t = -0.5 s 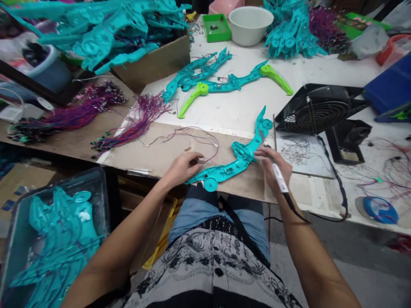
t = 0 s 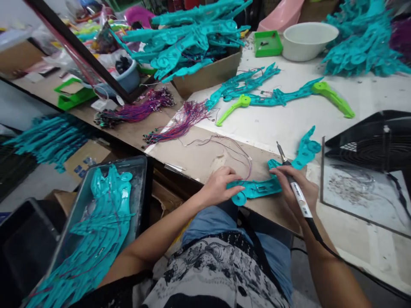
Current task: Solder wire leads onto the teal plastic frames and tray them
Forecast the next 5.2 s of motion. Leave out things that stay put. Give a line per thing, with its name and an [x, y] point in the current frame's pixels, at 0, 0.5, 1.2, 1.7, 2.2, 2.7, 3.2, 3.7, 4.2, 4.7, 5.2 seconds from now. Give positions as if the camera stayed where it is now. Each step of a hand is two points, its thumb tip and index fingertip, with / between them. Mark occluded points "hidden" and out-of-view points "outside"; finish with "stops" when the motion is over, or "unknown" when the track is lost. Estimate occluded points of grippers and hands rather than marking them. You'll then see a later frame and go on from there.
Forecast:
white soldering iron: [297, 194] [280, 173] [257, 166] [275, 169] [278, 170] [277, 170] [289, 174] [316, 201] [333, 222] [334, 237] [330, 255]
red and blue wire lead: [228, 145] [225, 143] [221, 140] [227, 149] [227, 149] [231, 149] [233, 144] [233, 143] [234, 145] stops
left hand: [242, 187]/[243, 181] [185, 142]/[187, 138] [192, 142]/[190, 143] [188, 151]/[191, 149] [189, 152]/[191, 142] [192, 150]/[193, 140] [201, 145]/[201, 137] [199, 142]/[200, 137] [203, 147]/[204, 143] [242, 182]/[242, 179] [247, 179]/[256, 165]
right hand: [276, 173]/[277, 168] [263, 157]/[263, 152] [247, 163]/[246, 152] [258, 159]/[264, 148] [259, 159]/[266, 149] [259, 160]/[265, 149] [268, 159]/[277, 151] [295, 179]/[299, 173] [311, 195]/[314, 188] [315, 212]/[313, 195] [297, 216]/[293, 210]

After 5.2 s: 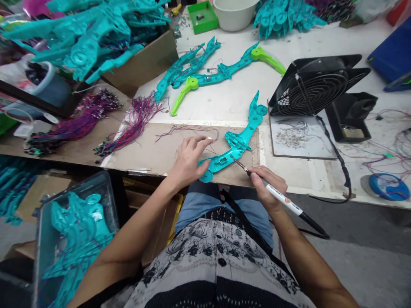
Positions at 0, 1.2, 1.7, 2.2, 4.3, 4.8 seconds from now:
teal plastic bow frame: [234, 153] [235, 151] [233, 150] [225, 157] stops
white soldering iron: [277, 195] [264, 199] [262, 198] [273, 191] hidden hidden
red and blue wire lead with black switch: hidden hidden hidden hidden [75, 104] [91, 105]
left hand: [208, 158]/[212, 142] [214, 161]/[214, 163] [213, 162]/[214, 163] [197, 145]/[199, 146] [83, 103]/[71, 107] outside
right hand: [252, 174]/[247, 171] [239, 180]/[232, 177] [236, 178]/[229, 175] [248, 169]/[244, 160] unknown

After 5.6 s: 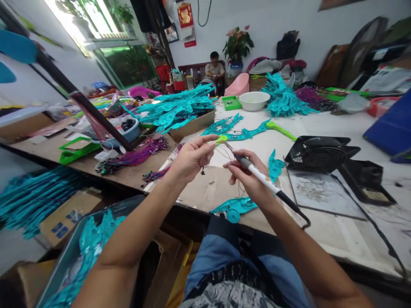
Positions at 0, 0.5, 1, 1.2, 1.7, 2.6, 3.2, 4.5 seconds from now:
teal plastic bow frame: [249, 203] [249, 203] [259, 195] [260, 193] [250, 180] [252, 181] stops
white soldering iron: [260, 176] [285, 190] [265, 173] [278, 189] [378, 233] [327, 219] [291, 218] [293, 219]
red and blue wire lead with black switch: [218, 156] [237, 177] [244, 180] [249, 187] [239, 176] [240, 175] [242, 179] [243, 179]
left hand: [219, 144]/[218, 142] [230, 172]/[232, 174] [243, 196]/[246, 201] [248, 203]/[249, 203] [240, 188]/[241, 188] [243, 183]/[241, 185] [245, 190]/[245, 191] [244, 190]/[245, 190]
right hand: [231, 164]/[237, 150] [257, 182]/[258, 173] [254, 167]/[247, 165] [267, 180]/[262, 174] [351, 204]/[346, 202] [295, 200]/[290, 197] [271, 203]/[266, 198] [272, 203]/[267, 197]

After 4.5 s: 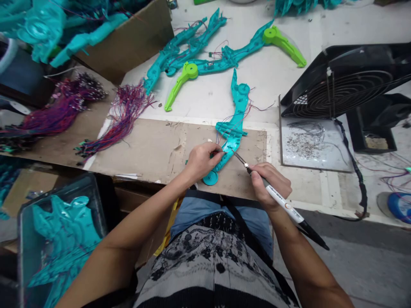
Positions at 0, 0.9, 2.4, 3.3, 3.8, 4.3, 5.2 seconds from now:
white soldering iron: [276, 196] [278, 192] [220, 98] [302, 200] [304, 200] [305, 200] [339, 220]
red and blue wire lead with black switch: [218, 140] [217, 136] hidden hidden hidden hidden [151, 137]
right hand: [252, 173]/[246, 169] [257, 169]/[252, 164] [215, 90]/[210, 73] [290, 183]/[291, 169] unknown

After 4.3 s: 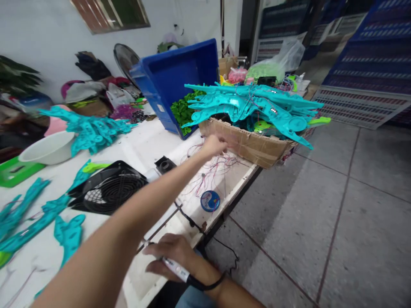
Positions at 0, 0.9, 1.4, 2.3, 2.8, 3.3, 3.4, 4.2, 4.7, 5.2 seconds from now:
teal plastic bow frame: [69, 248] [69, 248] [69, 248] [69, 248] [69, 248] [69, 248] [71, 306] [83, 295] stops
white soldering iron: [173, 267] [176, 275] outside hidden outside [51, 286] outside outside outside outside
red and blue wire lead with green end: [226, 158] hidden hidden outside outside outside outside stops
right hand: [141, 277]/[142, 256] [150, 279]/[145, 266] [164, 293]/[167, 257] unknown

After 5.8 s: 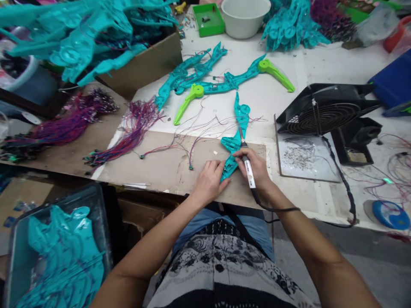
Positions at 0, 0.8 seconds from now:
white soldering iron: [248, 170] [248, 189]
right hand: [236, 159]/[234, 156] [232, 173]/[222, 178]

